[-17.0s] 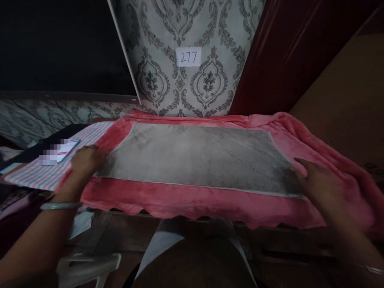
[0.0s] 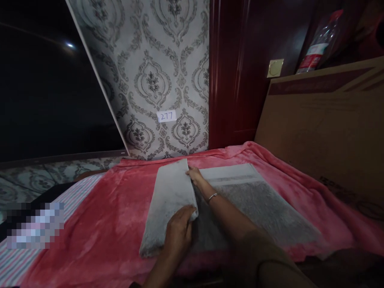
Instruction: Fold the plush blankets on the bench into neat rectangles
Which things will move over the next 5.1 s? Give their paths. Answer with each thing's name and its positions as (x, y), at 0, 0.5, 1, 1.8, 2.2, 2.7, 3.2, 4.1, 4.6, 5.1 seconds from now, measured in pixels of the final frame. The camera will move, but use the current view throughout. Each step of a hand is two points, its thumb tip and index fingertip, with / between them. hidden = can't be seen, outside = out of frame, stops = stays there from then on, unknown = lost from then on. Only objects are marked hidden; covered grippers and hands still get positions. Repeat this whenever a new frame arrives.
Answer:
left hand: (186, 223)/(198, 209) (201, 228)/(212, 216) (217, 231)/(224, 221) (221, 248)/(226, 232) (222, 265)/(233, 247) (188, 175)/(186, 171) (186, 180)/(185, 174) (186, 181)/(186, 173) (211, 180)/(206, 173) (209, 176)/(205, 168)
right hand: (182, 169)/(182, 168) (194, 173)/(194, 167) (203, 175)/(202, 167) (209, 176)/(208, 168) (187, 188)/(189, 177) (188, 190)/(189, 180) (182, 204)/(181, 193) (183, 269)/(170, 241) (203, 245)/(195, 220) (205, 246)/(198, 221)

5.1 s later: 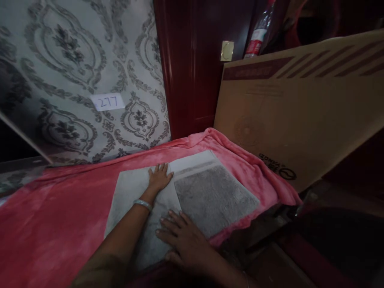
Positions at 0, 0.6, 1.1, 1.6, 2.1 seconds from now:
gray plush blanket: (180, 200) (177, 202) (173, 204) (157, 210) (153, 208)
left hand: (171, 172)/(167, 164) (179, 192)/(179, 178) (178, 189)/(179, 179) (148, 169)/(157, 172) (147, 168)/(148, 163)
right hand: (163, 261)/(155, 233) (251, 192)/(251, 186) (238, 183)/(238, 173) (145, 242)/(131, 229) (154, 239)/(134, 237)

